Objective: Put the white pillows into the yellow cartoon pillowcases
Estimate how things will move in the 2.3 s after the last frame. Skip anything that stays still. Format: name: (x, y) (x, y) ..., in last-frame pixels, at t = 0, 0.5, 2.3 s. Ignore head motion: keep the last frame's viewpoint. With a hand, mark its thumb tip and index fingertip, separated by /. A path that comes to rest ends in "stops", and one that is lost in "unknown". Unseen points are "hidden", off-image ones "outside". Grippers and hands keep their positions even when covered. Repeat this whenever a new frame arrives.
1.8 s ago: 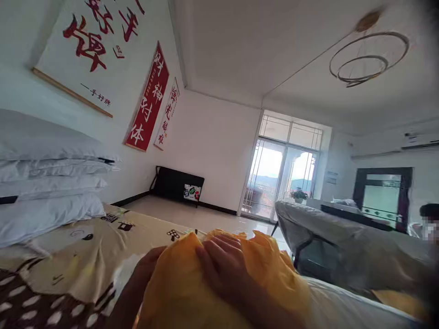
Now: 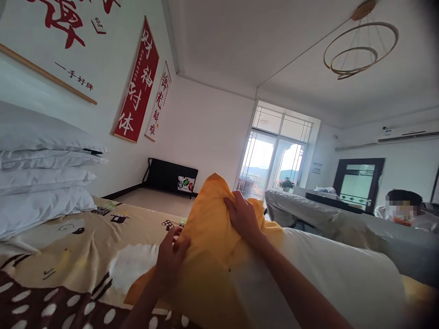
yellow cartoon pillowcase: (204, 249) (210, 258) (200, 270)
white pillow: (316, 274) (320, 286) (311, 288)
left hand: (189, 238)/(186, 235) (171, 231)/(173, 243) (164, 226)/(168, 222)
right hand: (227, 200)/(228, 202) (236, 200)/(235, 202) (203, 221)/(207, 226)

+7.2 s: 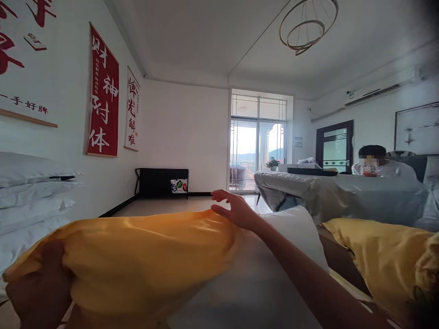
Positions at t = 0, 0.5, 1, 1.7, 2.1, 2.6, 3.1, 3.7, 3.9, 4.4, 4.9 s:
yellow cartoon pillowcase: hidden (146, 270) (143, 289) (136, 256) (138, 292) (132, 297) (133, 301) (142, 305) (138, 298) stops
white pillow: hidden (262, 285) (262, 304) (268, 280) (249, 280) (237, 275) (228, 244) (236, 270) (234, 273) (236, 273) (234, 277)
right hand: (213, 208)/(212, 202) (217, 221)/(231, 226) (250, 255)/(233, 240) (240, 199)/(232, 192) outside/(200, 292) (242, 309)/(224, 293) (193, 272)/(187, 267) (226, 323)/(224, 316) (228, 328)/(227, 318) (210, 297)/(215, 303) outside

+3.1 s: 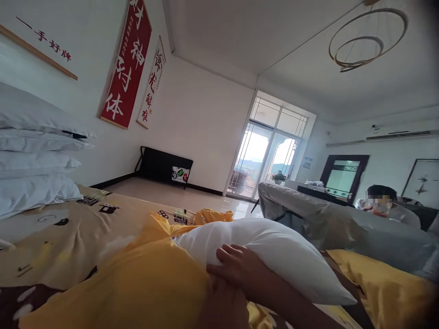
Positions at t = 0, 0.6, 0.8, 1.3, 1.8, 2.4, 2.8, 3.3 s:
yellow cartoon pillowcase: (144, 288) (146, 290) (144, 282) (153, 288) (153, 289) (150, 288) (158, 276) (158, 272)
white pillow: (264, 256) (248, 278) (248, 282) (261, 286) (259, 291) (255, 285) (258, 287) (246, 277)
left hand: (247, 306)/(238, 292) (233, 305)/(232, 304) (225, 313)/(221, 302) (218, 298)/(220, 269) (201, 261)/(203, 261) (204, 273)/(208, 249) (186, 249)/(191, 241) (190, 244)/(190, 234)
right hand: (217, 275)/(211, 268) outside/(231, 322) outside/(237, 327) (233, 307)/(232, 311) outside (230, 290)/(226, 280) (217, 249)/(217, 250) (226, 241)/(226, 244)

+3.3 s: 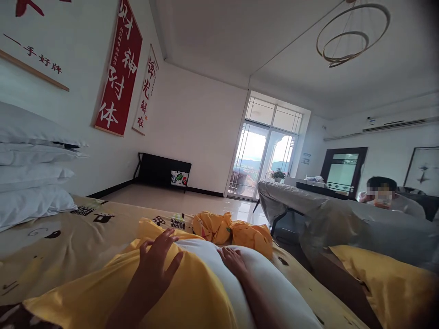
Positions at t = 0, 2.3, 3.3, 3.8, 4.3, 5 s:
yellow cartoon pillowcase: (147, 283) (145, 268) (138, 281) (143, 275) (143, 271) (149, 255)
white pillow: (244, 283) outside outside outside outside (242, 290)
left hand: (178, 252)/(180, 240) (298, 275)/(292, 266) (215, 251)/(214, 244) (248, 263)/(248, 256) (251, 273)/(252, 269) (189, 251)/(191, 246)
right hand: (222, 246)/(222, 249) outside outside/(256, 279) outside/(260, 294) (244, 300)/(246, 284) (235, 276)/(230, 259)

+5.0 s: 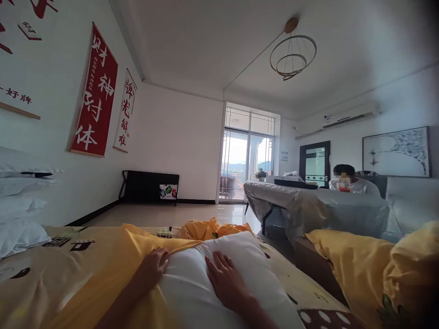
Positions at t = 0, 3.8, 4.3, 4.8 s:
yellow cartoon pillowcase: (127, 270) (92, 316) (187, 207) (190, 247)
white pillow: (216, 283) (239, 264) (191, 275) hidden
left hand: (167, 258)/(170, 253) outside unknown
right hand: (209, 272)/(206, 258) (277, 265)/(279, 269) outside/(176, 324) unknown

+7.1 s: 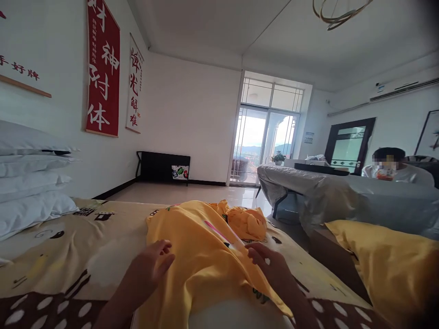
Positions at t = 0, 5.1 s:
yellow cartoon pillowcase: (199, 260) (175, 235)
white pillow: (213, 318) (194, 278)
left hand: (173, 257)/(174, 255) (168, 293)/(173, 269)
right hand: (248, 251)/(243, 250) (227, 277)/(220, 254)

